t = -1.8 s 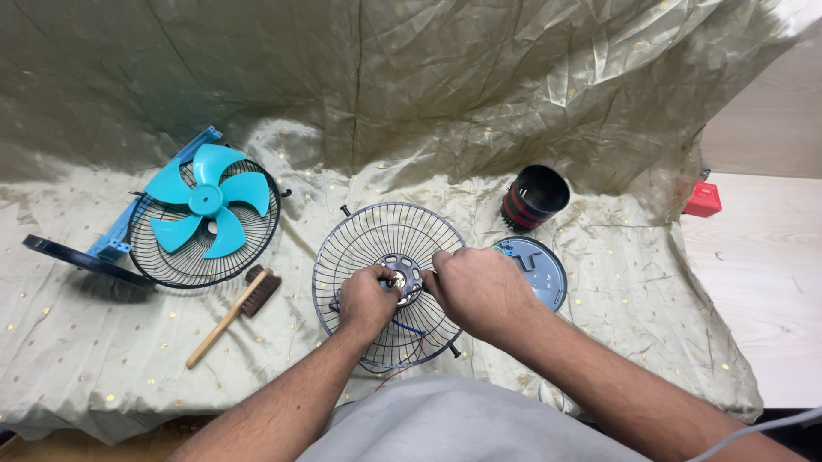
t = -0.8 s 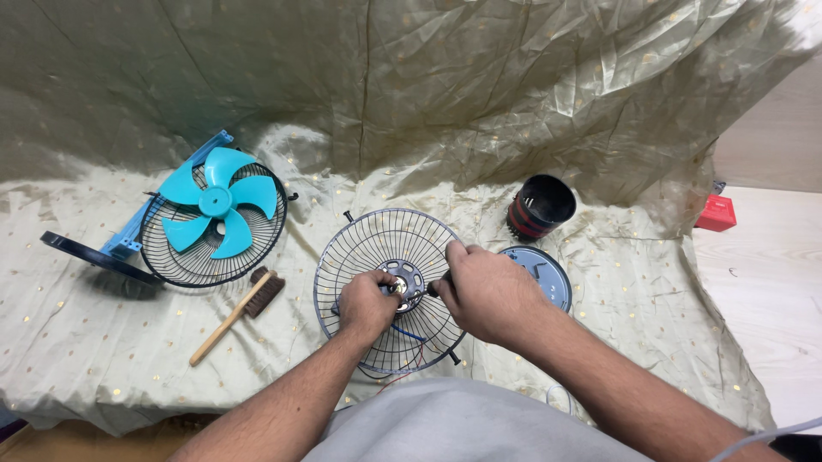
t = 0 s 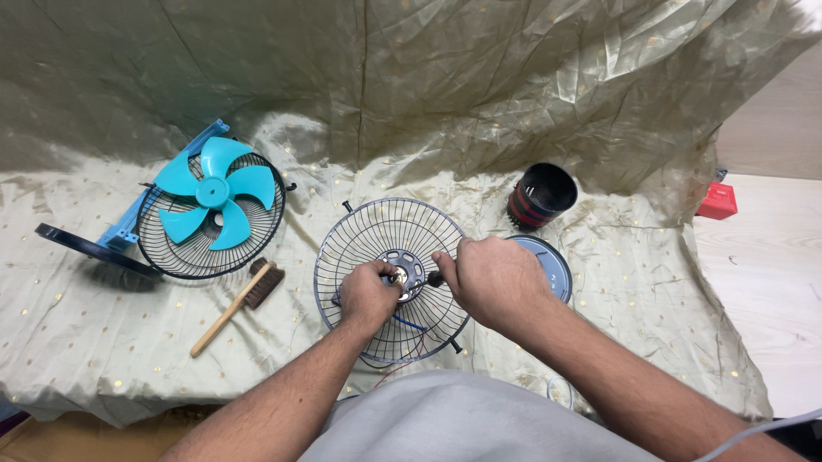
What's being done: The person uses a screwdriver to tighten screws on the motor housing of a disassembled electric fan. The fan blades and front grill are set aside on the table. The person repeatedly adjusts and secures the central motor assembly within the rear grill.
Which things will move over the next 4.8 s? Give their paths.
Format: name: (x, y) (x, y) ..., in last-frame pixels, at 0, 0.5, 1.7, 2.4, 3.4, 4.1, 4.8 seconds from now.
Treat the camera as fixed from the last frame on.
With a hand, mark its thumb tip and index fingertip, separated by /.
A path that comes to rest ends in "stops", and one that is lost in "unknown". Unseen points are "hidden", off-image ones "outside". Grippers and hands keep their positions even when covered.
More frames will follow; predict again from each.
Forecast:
left hand: (400, 289)/(394, 276) (401, 289)/(395, 277) (400, 289)/(393, 275) (400, 288)/(394, 274) (400, 292)/(395, 278) (349, 274)/(363, 262) (368, 281)/(374, 266)
right hand: (441, 262)/(477, 285) (432, 280)/(461, 265) (436, 286)/(463, 277) (452, 289)/(459, 262) (449, 292)/(469, 282) (468, 277)/(482, 288) (472, 276)/(471, 285)

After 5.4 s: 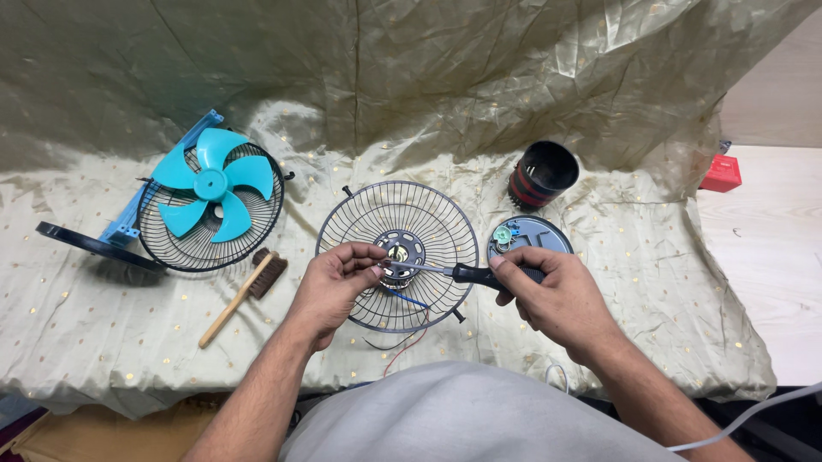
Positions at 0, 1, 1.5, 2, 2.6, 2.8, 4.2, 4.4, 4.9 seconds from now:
black-handled screwdriver: (465, 273) (473, 302) (471, 303) (476, 318) (464, 304) (468, 311) (454, 299) (455, 298) (453, 283)
left hand: (381, 275)/(384, 257) (380, 301)/(385, 294) (380, 295)/(386, 288) (383, 316)/(390, 306) (376, 273)/(381, 261) (381, 297)/(386, 284) (380, 273)/(396, 276) (381, 272)/(401, 275) (391, 274)/(407, 271)
right hand: (494, 261)/(489, 278) (503, 287)/(496, 304) (506, 286)/(496, 305) (514, 297)/(514, 321) (504, 293)/(499, 313) (504, 300)/(498, 312) (466, 316)/(475, 300) (467, 316)/(476, 300) (470, 300)/(467, 276)

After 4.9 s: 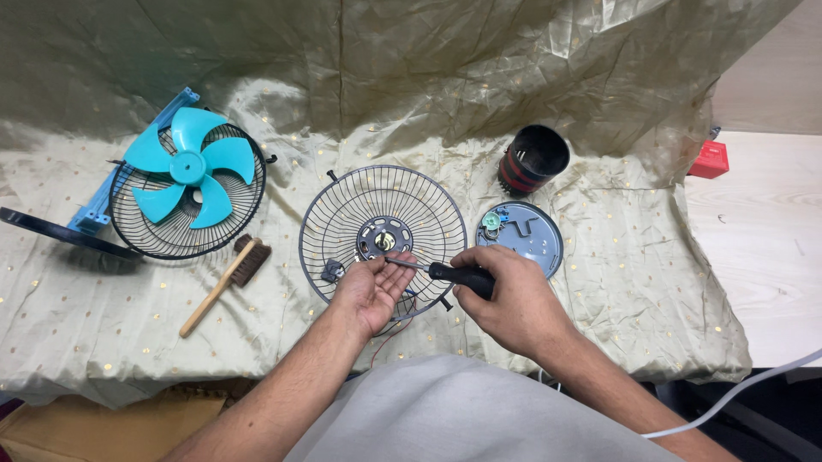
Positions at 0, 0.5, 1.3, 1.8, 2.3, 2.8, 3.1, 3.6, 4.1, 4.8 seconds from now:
black-handled screwdriver: (442, 271) (430, 262) (396, 247) (399, 245) (406, 242) (401, 241) (395, 241) (391, 241) (439, 240) (443, 245)
left hand: (379, 259)/(395, 256) (378, 265)/(394, 259) (371, 265)/(388, 261) (364, 265)/(388, 262) (357, 271)/(367, 250) (368, 269)/(371, 258) (364, 273)/(368, 261) (366, 274)/(367, 255) (364, 232)/(364, 223) (366, 239)/(370, 233)
right hand: (458, 289)/(456, 263) (447, 275)/(445, 250) (409, 261)/(402, 242) (417, 253)/(405, 237) (424, 248)/(414, 231) (418, 247)/(407, 230) (410, 248)/(399, 229) (405, 249)/(397, 229) (459, 244)/(450, 227) (461, 253)/(456, 238)

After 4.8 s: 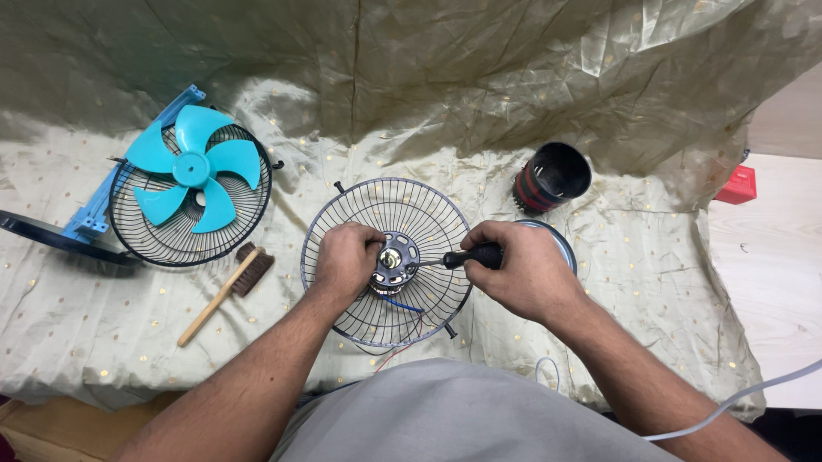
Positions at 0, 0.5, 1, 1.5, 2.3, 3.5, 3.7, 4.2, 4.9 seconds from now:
black-handled screwdriver: (456, 259) (454, 247) (446, 242) (464, 249) (470, 270) (473, 310) (471, 307) (479, 312) (456, 309)
left hand: (375, 245)/(380, 239) (378, 250)/(384, 238) (380, 257)/(379, 237) (374, 233)/(371, 230) (334, 234)/(337, 238) (360, 278)/(365, 253) (365, 286)/(370, 256) (315, 286)/(310, 278) (376, 275)/(384, 217)
right hand: (474, 269)/(470, 252) (470, 256)/(466, 235) (464, 252)/(461, 232) (481, 257)/(477, 239) (491, 244)/(499, 262) (412, 297)/(419, 228) (408, 294)/(405, 231) (410, 292)/(404, 237) (408, 256)/(410, 245)

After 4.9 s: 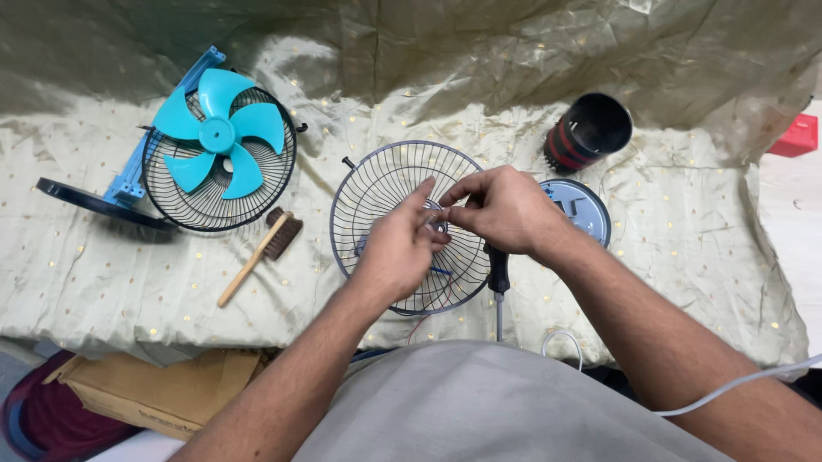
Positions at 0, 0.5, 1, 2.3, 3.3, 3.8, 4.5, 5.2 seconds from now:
black-handled screwdriver: (498, 277) (519, 290) (584, 286) (566, 296) (545, 300) (523, 315) (534, 225) (469, 179)
wire rear fan grill with motor: (417, 227) (417, 227) (417, 227) (417, 227) (417, 227) (436, 224) (428, 225) (429, 225)
left hand: (419, 237)/(430, 179) (479, 246)/(462, 190) (468, 240)/(461, 223) (491, 265)/(483, 252) (411, 209)/(406, 202) (417, 206)/(419, 201) (419, 214)/(417, 205) (414, 213)/(414, 205)
right hand: (452, 219)/(454, 208) (500, 241)/(499, 242) (586, 247)/(581, 241) (550, 250)/(551, 247) (514, 234)/(511, 239) (489, 255)/(489, 258) (545, 144)/(539, 147) (475, 110)/(475, 112)

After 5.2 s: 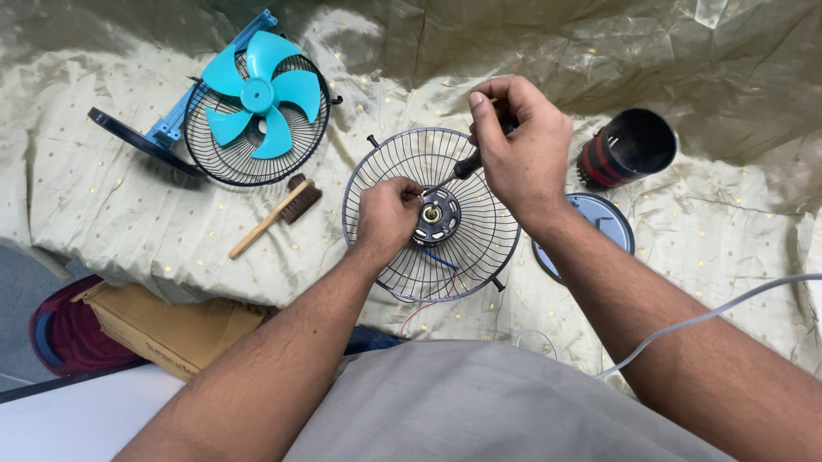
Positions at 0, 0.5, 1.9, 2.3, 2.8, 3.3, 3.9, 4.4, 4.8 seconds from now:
black-handled screwdriver: (466, 166) (447, 163) (408, 161) (414, 161) (411, 154) (412, 157) (420, 163) (411, 162) (407, 169)
left hand: (417, 201)/(418, 192) (417, 200)/(416, 191) (410, 200)/(415, 188) (409, 203)/(413, 189) (408, 200)/(414, 186) (411, 204)/(415, 171) (418, 207)/(418, 191) stops
right hand: (476, 96)/(477, 98) (440, 99)/(446, 98) (397, 164)/(416, 140) (415, 157)/(429, 131) (406, 152)/(421, 125) (405, 143)/(389, 90) (418, 146)/(408, 121) (412, 158)/(395, 127) (401, 160)/(381, 119)

